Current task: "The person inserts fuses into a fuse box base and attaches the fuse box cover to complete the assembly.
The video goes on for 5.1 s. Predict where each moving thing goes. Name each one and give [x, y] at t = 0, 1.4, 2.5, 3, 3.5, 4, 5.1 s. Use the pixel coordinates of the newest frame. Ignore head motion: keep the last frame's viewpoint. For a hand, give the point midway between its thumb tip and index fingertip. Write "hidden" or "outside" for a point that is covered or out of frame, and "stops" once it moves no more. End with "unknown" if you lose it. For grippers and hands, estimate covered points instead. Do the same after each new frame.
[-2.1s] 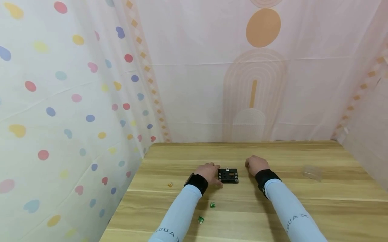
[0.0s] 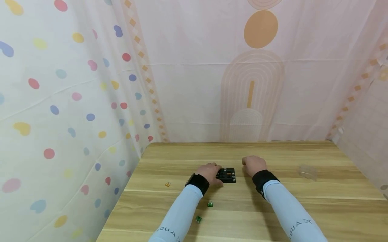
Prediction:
right hand: [235, 165] [222, 170] [220, 177] stops

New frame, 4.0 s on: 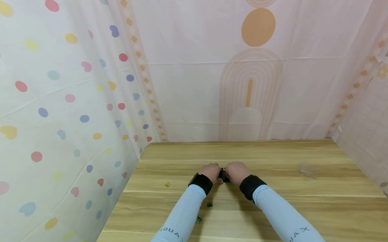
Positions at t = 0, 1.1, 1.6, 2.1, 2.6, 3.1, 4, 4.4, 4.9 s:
left hand: [211, 178] [211, 178] [211, 178] [211, 178] [211, 178] [211, 178] [212, 177] [211, 170] [200, 168]

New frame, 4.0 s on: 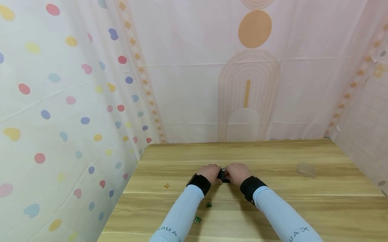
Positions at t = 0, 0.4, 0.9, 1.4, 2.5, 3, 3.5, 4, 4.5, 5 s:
left hand: [211, 177] [210, 171] [199, 169] [180, 173] [163, 183] [161, 183] [162, 180] stops

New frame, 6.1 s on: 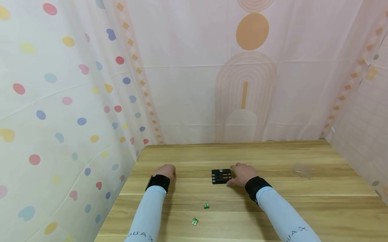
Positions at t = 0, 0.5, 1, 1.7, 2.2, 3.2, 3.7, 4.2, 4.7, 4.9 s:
left hand: [166, 177] [174, 173] [183, 169] [199, 166] [206, 166] [210, 171] stops

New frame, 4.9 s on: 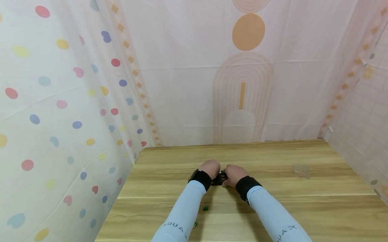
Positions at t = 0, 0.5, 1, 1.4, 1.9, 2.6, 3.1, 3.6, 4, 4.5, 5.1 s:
left hand: [207, 173] [207, 174] [207, 174] [208, 173] [208, 173] [207, 173] [206, 173] [205, 174] [201, 176] [198, 176] [199, 183]

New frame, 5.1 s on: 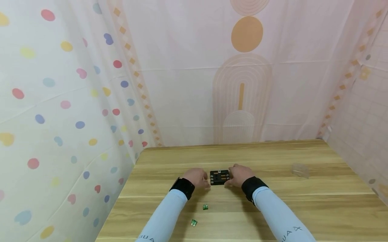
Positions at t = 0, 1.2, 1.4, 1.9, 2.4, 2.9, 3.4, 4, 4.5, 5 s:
green blade fuse: [206, 207] [206, 207] [205, 208] hidden hidden hidden hidden [207, 196] [207, 192] [206, 183]
left hand: [199, 183] [197, 198] [198, 200] [197, 200] [198, 197] [196, 197] [197, 198] [197, 197] [197, 192] [197, 185]

